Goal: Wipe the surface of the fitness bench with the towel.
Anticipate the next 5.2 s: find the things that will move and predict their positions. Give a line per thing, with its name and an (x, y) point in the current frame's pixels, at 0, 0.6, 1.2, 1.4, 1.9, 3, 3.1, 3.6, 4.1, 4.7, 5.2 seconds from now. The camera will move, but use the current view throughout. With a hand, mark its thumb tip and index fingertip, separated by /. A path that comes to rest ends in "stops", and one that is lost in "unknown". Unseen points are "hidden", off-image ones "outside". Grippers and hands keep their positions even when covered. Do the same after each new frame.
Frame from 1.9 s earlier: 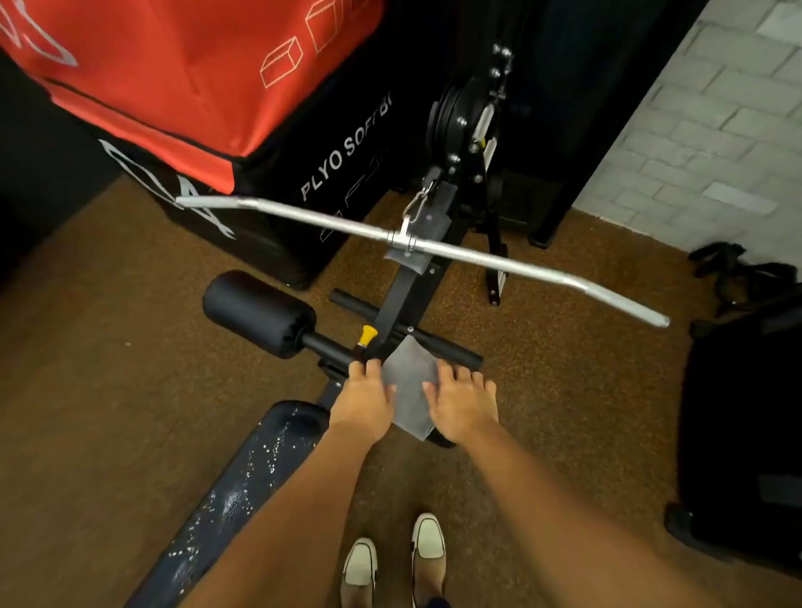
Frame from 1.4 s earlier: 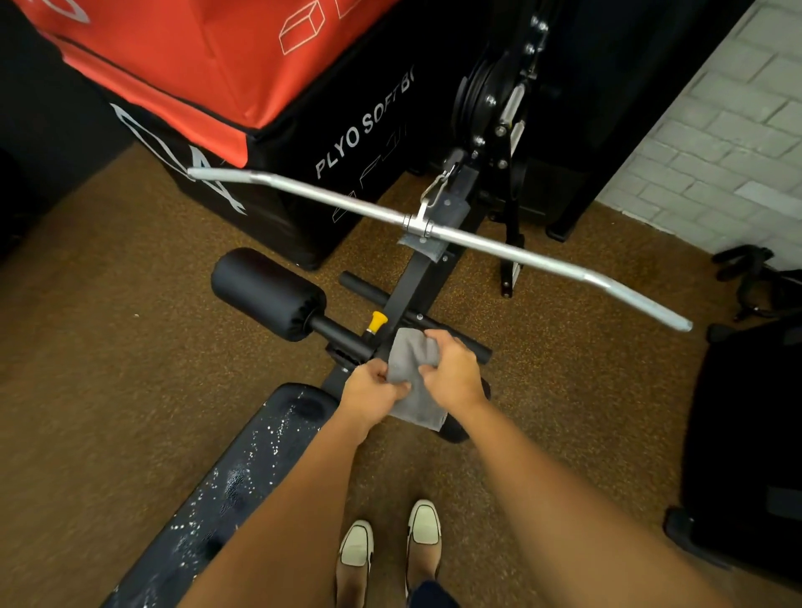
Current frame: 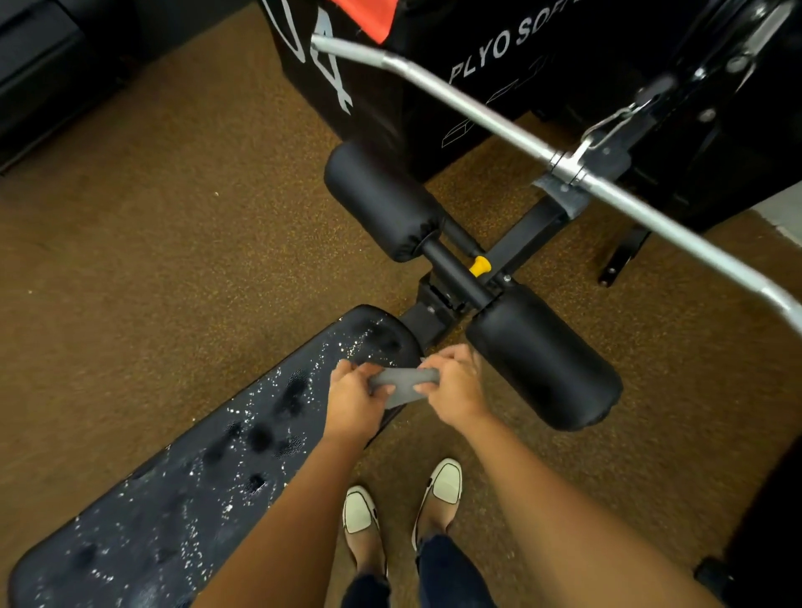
small gray towel: (402, 384) (391, 380) (399, 349) (391, 354) (399, 330) (374, 316) (357, 309) (333, 342) (356, 324) (318, 338) (352, 331)
left hand: (388, 387)/(379, 370) (370, 395)/(364, 381) (329, 386)/(312, 364) (329, 377)/(308, 352) (327, 375)/(308, 350) (315, 370)/(296, 346) (315, 370)/(295, 347) (313, 374)/(297, 351) (312, 377)/(296, 355) (304, 381)/(293, 357) (302, 374)/(291, 351)
right hand: (418, 382)/(421, 365) (410, 364)/(406, 343) (369, 370)/(384, 341) (382, 388)/(381, 353) (402, 366)/(399, 326) (387, 349)/(375, 312) (356, 337)/(349, 309) (344, 370)/(326, 351) (375, 349)/(356, 323) (328, 364)/(312, 348) (370, 358)/(349, 335)

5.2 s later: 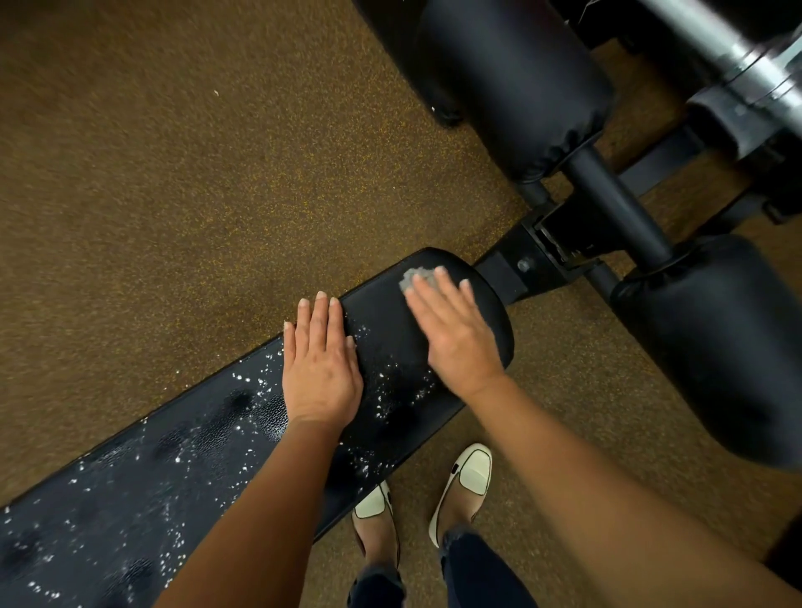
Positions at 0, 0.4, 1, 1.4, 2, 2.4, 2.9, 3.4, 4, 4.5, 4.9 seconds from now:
small gray towel: (420, 282) (422, 269) hidden hidden (449, 248) (464, 263) (480, 273) (501, 300) (469, 399) (493, 365) (447, 354)
right hand: (442, 323)/(413, 287) (439, 310)/(415, 267) (377, 269)/(368, 258) (357, 276)/(355, 277) (451, 259)/(456, 242) (458, 277)/(472, 249) (484, 284)/(489, 257) (506, 314)/(509, 300) (467, 401)/(461, 392) (473, 374)/(508, 371) (434, 392)/(459, 346)

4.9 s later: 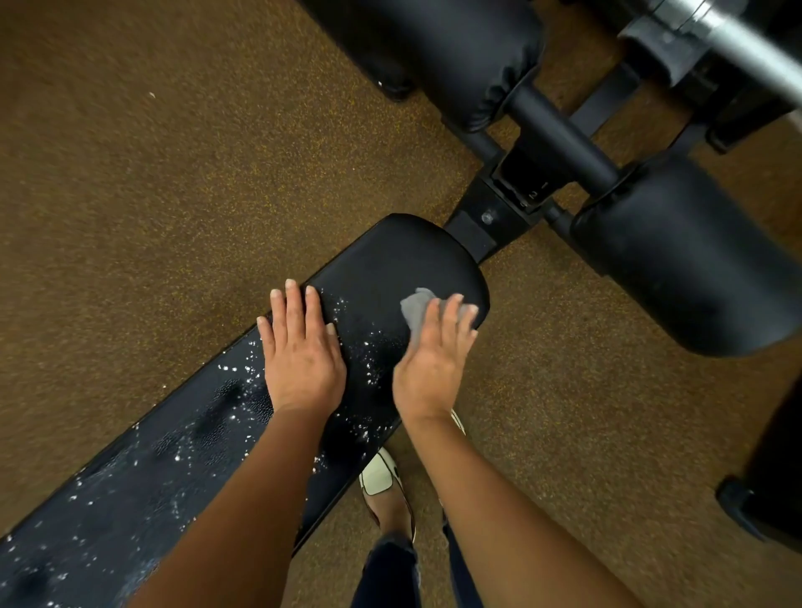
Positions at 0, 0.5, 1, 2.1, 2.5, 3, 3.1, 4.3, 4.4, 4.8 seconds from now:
small gray towel: (427, 313) (380, 365) (404, 326) (386, 328) (371, 301) (309, 291) (305, 331) (313, 307) (309, 276) (289, 282)
left hand: (325, 325)/(303, 290) (315, 349)/(294, 315) (308, 360)/(288, 322) (295, 370)/(267, 336) (284, 374)/(256, 344) (281, 373)/(248, 343) (279, 374)/(248, 343) (254, 382)/(226, 358) (253, 383)/(227, 358) (249, 388)/(222, 360)
right hand: (421, 351)/(437, 303) (413, 393)/(388, 347) (433, 354)/(421, 299) (397, 360)/(373, 327) (375, 334)/(357, 305) (312, 323)/(297, 299) (322, 365)/(295, 345) (333, 328)/(303, 312) (317, 300)/(298, 281) (294, 308)/(279, 292)

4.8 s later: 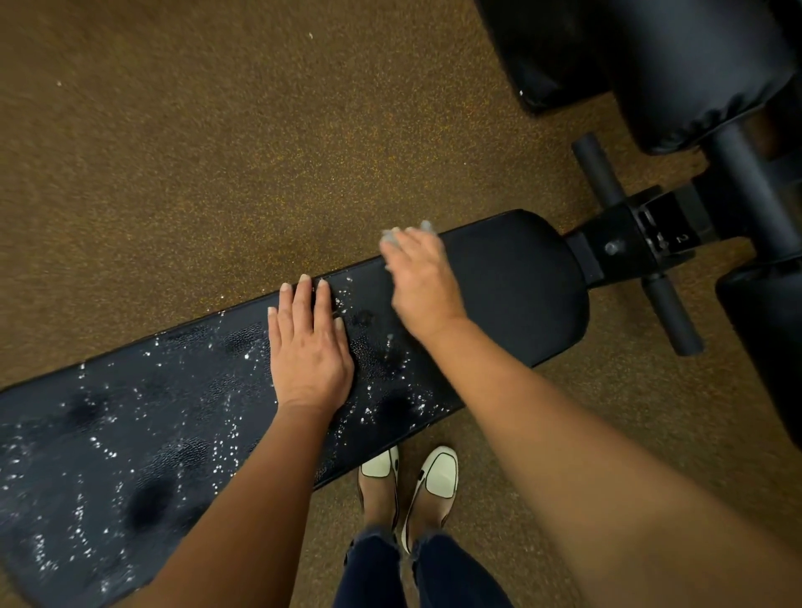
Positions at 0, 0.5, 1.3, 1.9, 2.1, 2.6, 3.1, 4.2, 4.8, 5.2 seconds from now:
small gray towel: (406, 236) (336, 263) hidden hidden hidden (344, 268) (372, 301) (400, 371) (405, 356) (413, 382)
left hand: (333, 319)/(316, 285) (321, 320)/(299, 289) (321, 320)/(295, 288) (322, 321)/(294, 287) (322, 321)/(295, 288) (322, 321)/(296, 289) (309, 332)/(290, 294) (321, 358)/(296, 320) (325, 368)/(301, 328) (325, 384)/(307, 341)
right hand: (402, 262)/(391, 242) (335, 272)/(330, 280) (329, 260)/(328, 256) (378, 236)/(380, 231) (373, 240)/(369, 238) (358, 303)/(346, 252) (408, 320)/(375, 302) (430, 393)/(389, 382) (416, 380)/(389, 347) (416, 415)/(399, 369)

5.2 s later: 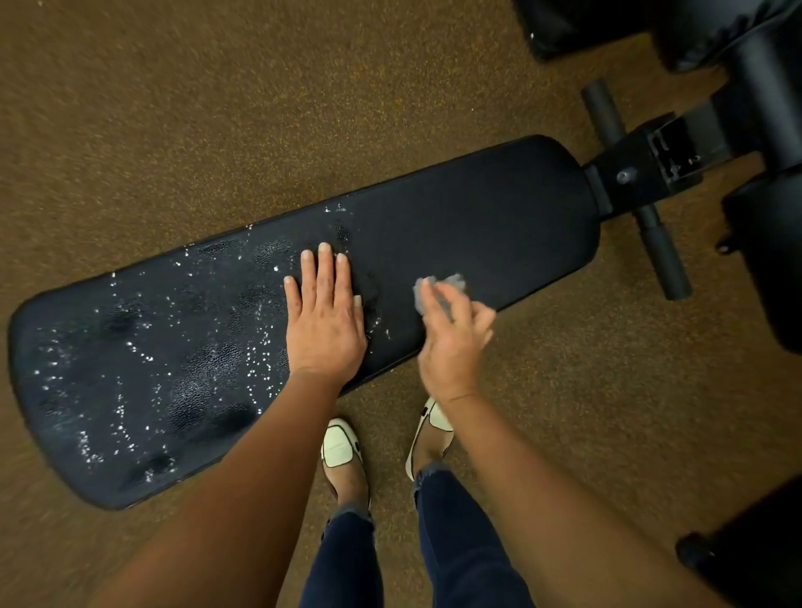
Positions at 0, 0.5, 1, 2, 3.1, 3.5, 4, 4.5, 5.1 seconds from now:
small gray towel: (436, 295) (440, 311) (503, 304) (488, 314) (438, 279) (404, 281) (335, 329) (362, 322) (362, 270)
left hand: (352, 295)/(333, 256) (354, 298)/(334, 257) (354, 298)/(334, 257) (357, 294)/(341, 251) (334, 286)/(316, 247) (317, 306)/(299, 266) (296, 318)/(285, 280) (284, 318)/(269, 280) (286, 303)/(268, 266)
right hand: (438, 325)/(422, 282) (412, 345)/(439, 290) (467, 314)/(517, 293) (516, 300)/(515, 289) (439, 320)/(441, 267) (408, 319)/(402, 269) (348, 358)/(322, 326) (396, 347)/(354, 323) (366, 294)/(348, 261)

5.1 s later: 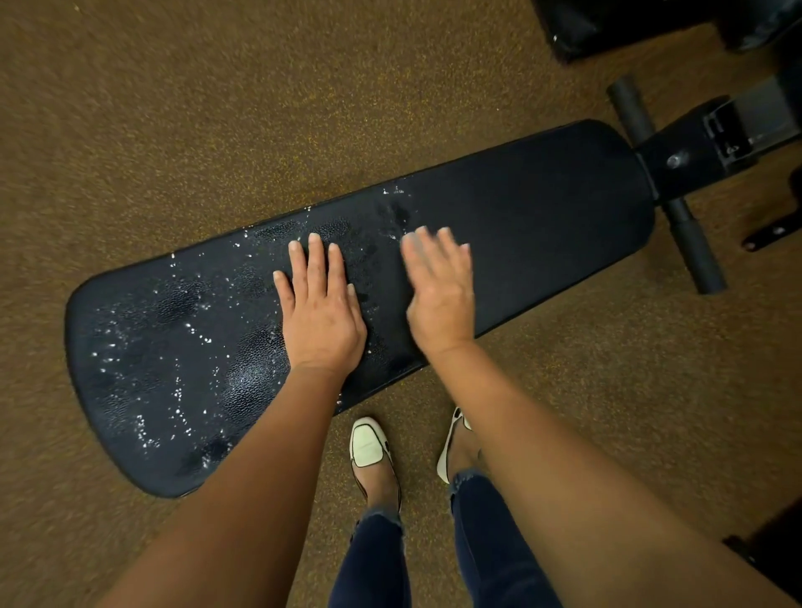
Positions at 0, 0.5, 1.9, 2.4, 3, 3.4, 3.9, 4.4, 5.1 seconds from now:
small gray towel: (422, 251) (392, 262) (426, 175) (380, 172) (372, 184) (367, 191) (361, 200) (351, 188) (374, 206)
left hand: (346, 284)/(326, 248) (344, 266)/(323, 229) (336, 259)/(317, 223) (318, 253)/(292, 220) (310, 253)/(282, 224) (313, 255)/(283, 224) (301, 269)/(268, 239) (299, 270)/(265, 240) (299, 275)/(271, 242)
right hand: (426, 275)/(408, 242) (400, 285)/(373, 266) (443, 196)/(422, 176) (388, 192)/(370, 182) (319, 181)/(314, 175) (337, 178)/(330, 174) (393, 214)/(359, 189) (371, 208)/(351, 182) (401, 218)/(373, 205)

